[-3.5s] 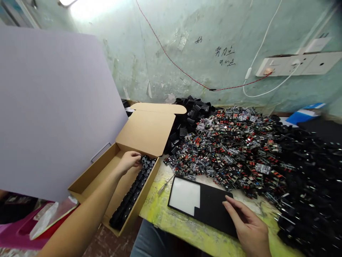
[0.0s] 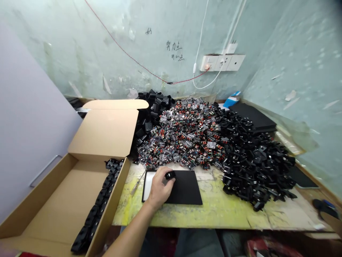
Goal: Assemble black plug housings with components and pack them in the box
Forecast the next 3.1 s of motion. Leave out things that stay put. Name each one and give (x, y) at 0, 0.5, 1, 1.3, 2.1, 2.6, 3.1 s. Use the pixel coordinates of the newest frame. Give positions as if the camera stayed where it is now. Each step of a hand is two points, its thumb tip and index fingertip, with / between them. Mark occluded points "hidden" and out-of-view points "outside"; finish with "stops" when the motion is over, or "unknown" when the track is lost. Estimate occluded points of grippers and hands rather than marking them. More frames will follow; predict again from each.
black plug housing: (169, 176) (168, 177) (172, 178) (182, 181) (175, 175) (174, 174) (164, 194)
small silver metal plate: hidden hidden (257, 252) (195, 178) (185, 172) (179, 168) hidden
left hand: (171, 178)/(173, 173) (171, 181)/(172, 174) (174, 181)/(176, 174) (183, 185)/(187, 176) (178, 180)/(182, 173) (177, 179)/(179, 170) (164, 197)/(166, 192)

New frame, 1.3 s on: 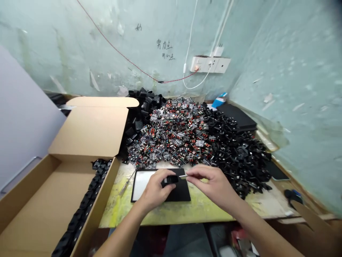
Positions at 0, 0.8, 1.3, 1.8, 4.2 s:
black plug housing: (171, 180) (164, 174) (164, 173) (154, 194) (154, 166)
small silver metal plate: (183, 176) (173, 170) (168, 167) hidden hidden
left hand: (172, 184)/(176, 175) (168, 179)/(171, 172) (167, 178)/(169, 169) (154, 196)/(156, 192) (161, 166)/(158, 162)
right hand: (188, 176)/(185, 177) (170, 171)/(164, 173) (173, 166)/(165, 166) (167, 183)/(163, 179) (172, 164)/(172, 158)

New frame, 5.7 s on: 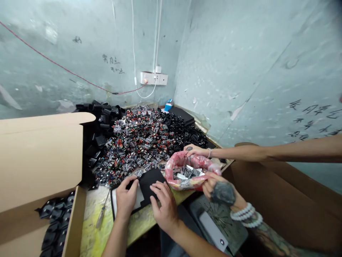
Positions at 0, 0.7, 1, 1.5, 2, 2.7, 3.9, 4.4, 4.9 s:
right hand: (156, 198)/(150, 188) (151, 186)/(147, 180) (152, 183)/(146, 180) (154, 178)/(149, 177) (159, 164)/(155, 161) (161, 166)/(158, 163) (161, 170)/(157, 165) (169, 178)/(163, 172) (156, 176)/(149, 173)

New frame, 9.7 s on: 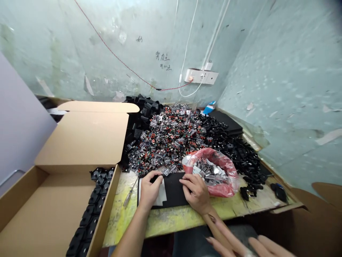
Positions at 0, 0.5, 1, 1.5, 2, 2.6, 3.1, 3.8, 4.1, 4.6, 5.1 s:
black plug housing: (154, 178) (155, 179) (154, 179) (155, 179) (155, 179) (154, 179) (154, 179) (160, 181) (161, 185) (158, 183) (158, 182)
left hand: (162, 176)/(162, 175) (162, 177)/(163, 176) (162, 177)/(163, 175) (162, 177)/(163, 176) (162, 177)/(163, 176) (162, 177)/(163, 176) (162, 177)/(163, 175) (167, 180)/(169, 178) (166, 184)/(166, 173) (164, 179)/(165, 177) (165, 178)/(165, 177)
right hand: (187, 182)/(178, 180) (207, 210)/(194, 197) (187, 184)/(179, 182) (186, 184)/(179, 182) (186, 183)/(179, 182) (186, 183)/(179, 182) (186, 183)/(179, 181) (171, 185)/(167, 176) (171, 188)/(167, 183) (179, 187)/(176, 182) (177, 186)/(175, 181)

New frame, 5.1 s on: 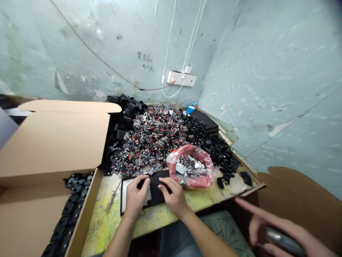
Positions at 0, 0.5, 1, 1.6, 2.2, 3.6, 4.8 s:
black plug housing: (142, 183) (142, 186) (142, 187) (142, 187) (141, 187) (145, 186) (75, 207)
left hand: (149, 179)/(150, 178) (149, 179)/(150, 179) (150, 180)/(151, 180) (149, 182)/(150, 181) (148, 182)/(150, 181) (151, 183)/(152, 179) (84, 204)/(78, 203)
right hand: (161, 186)/(159, 180) (161, 186)/(158, 181) (161, 188)/(158, 183) (161, 189)/(158, 184) (161, 189)/(158, 184) (162, 187)/(159, 182) (102, 183)/(107, 163)

